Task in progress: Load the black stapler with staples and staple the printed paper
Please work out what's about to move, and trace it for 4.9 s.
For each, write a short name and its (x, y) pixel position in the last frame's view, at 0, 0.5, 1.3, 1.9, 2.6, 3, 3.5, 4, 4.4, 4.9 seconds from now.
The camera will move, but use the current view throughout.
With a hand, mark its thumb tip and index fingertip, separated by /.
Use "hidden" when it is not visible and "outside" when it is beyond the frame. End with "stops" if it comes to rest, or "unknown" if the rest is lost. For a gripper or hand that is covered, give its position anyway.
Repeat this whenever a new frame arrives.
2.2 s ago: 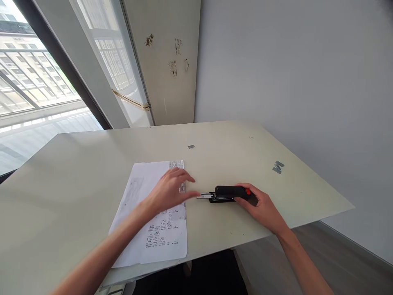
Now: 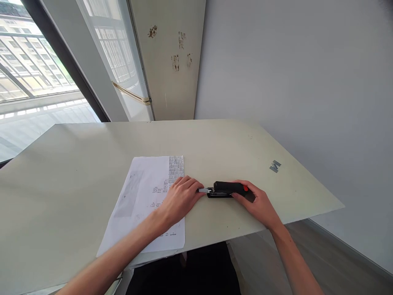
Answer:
black stapler with red button: (232, 190) (231, 193) (227, 193) (227, 194) (230, 194) (230, 194) (230, 193) (226, 194) (221, 194) (219, 193)
printed white paper: (149, 201) (149, 201) (149, 201) (151, 204) (175, 214) (177, 211) (185, 210) stops
left hand: (205, 193)/(203, 189) (201, 202)/(201, 200) (215, 192)/(210, 185) (163, 155)/(158, 159) (188, 162)/(187, 166) (187, 160)/(186, 165) (192, 160)/(190, 164) (203, 225)/(213, 202) (209, 227)/(219, 205) (209, 227)/(219, 205)
right hand: (233, 192)/(231, 184) (234, 193)/(232, 187) (229, 195)/(227, 189) (228, 197)/(228, 190) (228, 197)/(228, 189) (228, 197)/(228, 190) (228, 197)/(228, 190) (227, 177)/(222, 170) (215, 170)/(210, 168) (211, 171)/(207, 167)

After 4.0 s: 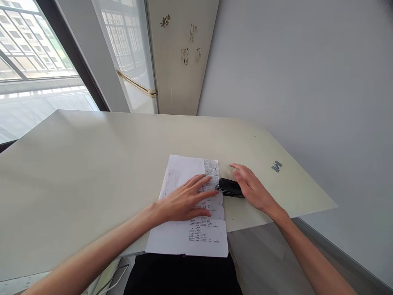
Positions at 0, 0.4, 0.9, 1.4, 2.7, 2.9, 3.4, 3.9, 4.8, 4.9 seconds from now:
printed white paper: (191, 202) (193, 204) (193, 203) (194, 204) (174, 201) (169, 200) stops
left hand: (210, 216)/(220, 195) (216, 218)/(226, 198) (216, 218)/(225, 198) (216, 218)/(224, 199) (194, 209)/(202, 191) (192, 199)/(196, 189) (216, 195)/(215, 180) (209, 190)/(207, 183) (206, 182)/(204, 179) (208, 180)/(206, 174)
right hand: (235, 172)/(228, 166) (224, 165)/(216, 163) (219, 166)/(213, 163) (216, 168)/(212, 164) (238, 174)/(228, 174) (246, 175)/(235, 175) (246, 174)/(235, 174) (231, 189)/(229, 179) (231, 188)/(230, 178) (234, 189)/(234, 174)

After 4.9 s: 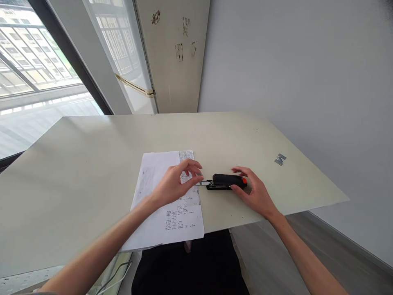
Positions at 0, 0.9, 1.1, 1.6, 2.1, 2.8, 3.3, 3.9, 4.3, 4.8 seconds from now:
black stapler with red button: (227, 182) (226, 182) (226, 182) (226, 182) (229, 173) (224, 164) (238, 154) (213, 155) (195, 155) (194, 156)
printed white paper: (165, 197) (165, 197) (165, 197) (165, 197) (165, 199) (164, 201) (211, 184) (240, 174) stops
silver staple strip: (204, 183) (271, 167) stops
left hand: (203, 177)/(201, 171) (193, 185)/(194, 185) (181, 189)/(184, 188) (174, 178)/(172, 197) (182, 185)/(183, 186) (178, 182)/(182, 169) (207, 191)/(210, 169) (181, 159)/(182, 144) (173, 164)/(172, 149) (171, 165)/(173, 152)
right hand: (232, 185)/(233, 170) (275, 169)/(275, 169) (279, 167)/(280, 168) (255, 182)/(254, 174) (234, 176)/(234, 170) (229, 168)/(230, 163) (244, 161)/(244, 156) (218, 159)/(221, 154) (199, 157)/(202, 153) (197, 159)/(200, 155)

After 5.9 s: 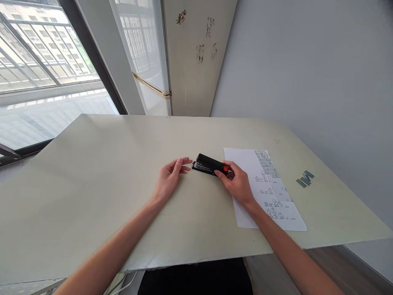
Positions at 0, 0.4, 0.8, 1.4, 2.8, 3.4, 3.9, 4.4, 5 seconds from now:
black stapler with red button: (212, 166) (207, 162) (176, 143) (169, 135) stops
printed white paper: (260, 187) (260, 187) (260, 187) (260, 187) (168, 197) (165, 197) stops
bunch of silver staple strips: (306, 177) (306, 177) (306, 177) (306, 177) (306, 177) (306, 177) (306, 177) (306, 174) (274, 175)
left hand: (184, 157)/(190, 160) (181, 157)/(182, 167) (193, 169)/(194, 177) (196, 173)/(199, 179) (174, 185)/(175, 168) (158, 170)/(158, 157) (149, 161)/(147, 153) stops
right hand: (216, 170)/(218, 165) (210, 166)/(212, 162) (179, 144)/(180, 141) (233, 167)/(233, 158) (212, 224)/(204, 205) (214, 222)/(206, 205) (295, 186)/(297, 181) (296, 175)/(309, 168) (264, 179)/(271, 163)

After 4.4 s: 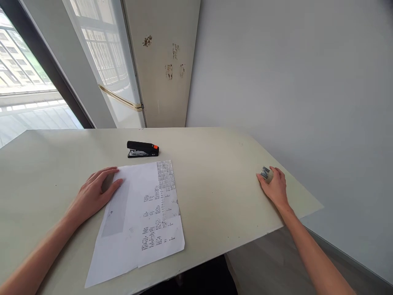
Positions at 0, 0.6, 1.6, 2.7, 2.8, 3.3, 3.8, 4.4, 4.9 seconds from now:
black stapler with red button: (143, 149) (143, 149) (143, 149) (137, 151) (135, 151) (128, 150) (128, 150) (119, 146) (190, 172)
bunch of silver staple strips: (266, 173) (242, 177) (199, 168) (166, 159) (168, 155) stops
left hand: (120, 181)/(119, 172) (122, 180)/(121, 171) (124, 178)/(122, 170) (130, 149)/(124, 146) (127, 148)/(121, 146) (119, 149)/(116, 145) (122, 148)/(120, 148) (108, 140)/(111, 143) (183, 170)/(183, 167)
right hand: (259, 174)/(268, 167) (235, 181)/(239, 167) (198, 170)/(193, 162) (170, 132)/(161, 140) (173, 131)/(163, 139) (198, 150)/(193, 154) (204, 157)/(201, 162) (202, 158)/(200, 163) (193, 176)/(190, 167)

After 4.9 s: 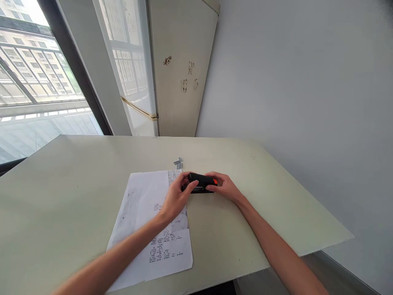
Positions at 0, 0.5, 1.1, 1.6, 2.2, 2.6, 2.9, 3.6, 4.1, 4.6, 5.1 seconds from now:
black stapler with red button: (202, 183) (209, 186) (207, 187) (212, 187) (218, 187) stops
silver staple strip: hidden hidden hidden hidden hidden hidden hidden hidden (185, 173) (193, 185) (196, 191)
left hand: (197, 180)/(196, 177) (196, 196)/(195, 186) (196, 196)/(195, 181) (195, 192)/(193, 191) (192, 185)/(189, 177) (184, 166)/(180, 167) (185, 166)/(179, 167) (187, 167)/(182, 168) (186, 172)/(186, 172) (192, 187)/(193, 185) (192, 190)/(195, 189)
right hand: (205, 187)/(202, 177) (211, 189)/(209, 183) (218, 177)/(214, 179) (214, 191)/(215, 185) (223, 190)/(221, 184) (227, 175)/(221, 179) (226, 175)/(221, 178) (226, 176)/(220, 179) (224, 177)/(219, 180) (218, 179)/(215, 183) (218, 179)/(216, 183)

